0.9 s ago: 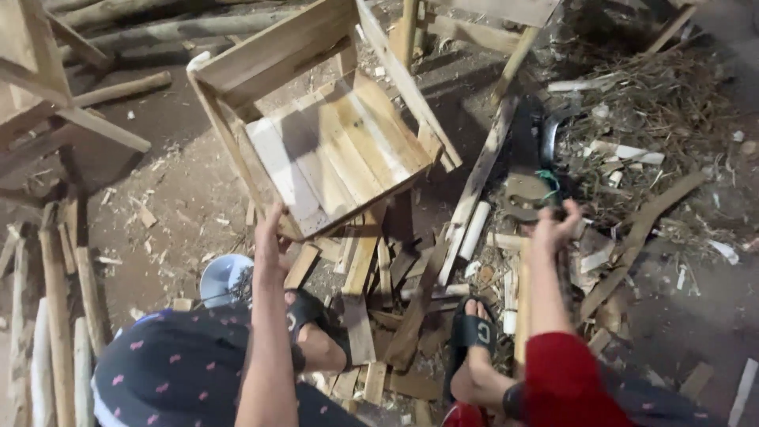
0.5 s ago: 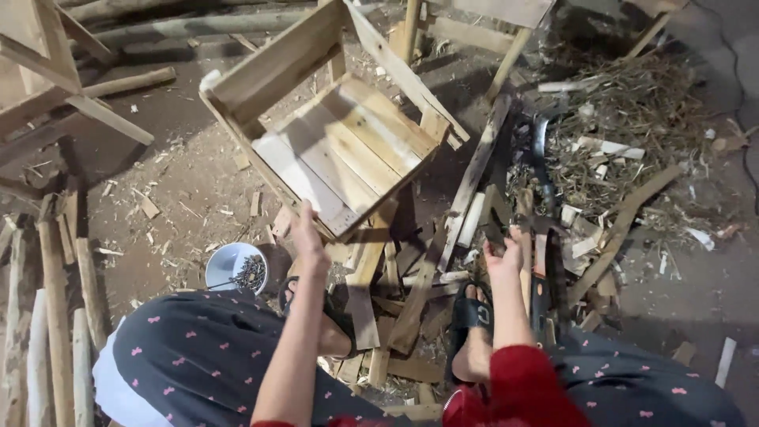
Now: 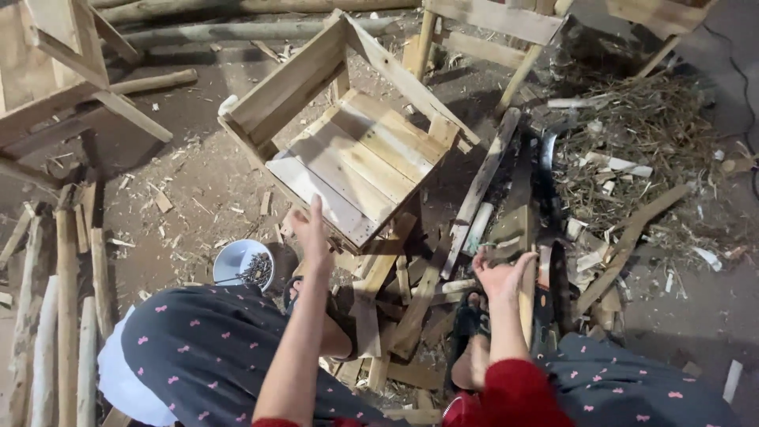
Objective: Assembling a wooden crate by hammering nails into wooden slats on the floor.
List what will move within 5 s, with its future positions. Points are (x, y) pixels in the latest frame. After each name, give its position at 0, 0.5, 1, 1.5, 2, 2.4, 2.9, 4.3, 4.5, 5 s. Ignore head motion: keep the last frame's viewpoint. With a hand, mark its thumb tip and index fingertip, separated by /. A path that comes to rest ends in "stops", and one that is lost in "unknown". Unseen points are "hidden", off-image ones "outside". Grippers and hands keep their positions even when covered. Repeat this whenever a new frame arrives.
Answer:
chair-like wooden slat crate: (346, 142) (342, 147) (343, 157) (355, 156) (355, 149) (362, 149) (362, 149) (375, 149) (373, 155) (367, 171)
hand saw with wooden handle: (516, 204) (502, 205) (488, 208) (490, 211) (477, 221) (479, 214) (477, 154) (461, 208) (463, 211) (475, 211)
left hand: (317, 194)/(296, 210) (327, 203)/(321, 211) (353, 209)/(337, 213) (375, 229)/(369, 241) (384, 205)/(361, 211) (363, 231)/(349, 237) (416, 123)/(419, 111) (355, 223)/(343, 216) (354, 226)/(343, 220) (365, 237)/(362, 220)
right hand: (538, 247)/(503, 246) (485, 242)/(497, 249) (478, 233)/(480, 244) (483, 231)/(477, 237) (464, 244)/(464, 252) (472, 237)/(465, 244) (482, 208)/(466, 223) (450, 231)/(452, 230) (455, 233)/(455, 233) (464, 245)/(460, 247)

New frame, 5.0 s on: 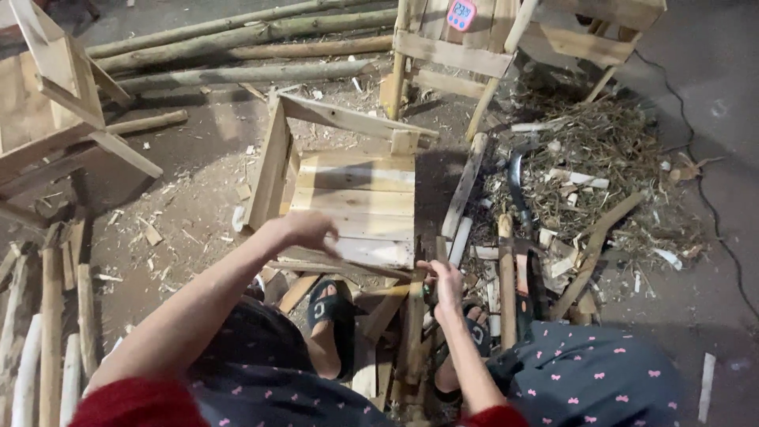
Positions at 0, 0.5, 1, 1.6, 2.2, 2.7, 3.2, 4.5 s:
hand saw with wooden handle: (440, 231) (438, 169) (431, 180) (426, 178) (450, 153) (460, 112) (452, 108) (440, 123)
left hand: (337, 258)/(335, 243) (405, 151)/(411, 126) (408, 141)/(404, 139) (395, 135)/(397, 137) (415, 152)/(404, 146) (412, 162)/(403, 145) stops
right hand: (431, 263)/(428, 265) (454, 227)/(437, 243) (443, 236)/(433, 246) (440, 236)/(429, 247) (456, 219)/(442, 227) (470, 170)/(462, 180) (459, 160)/(452, 167) (438, 188)/(432, 206)

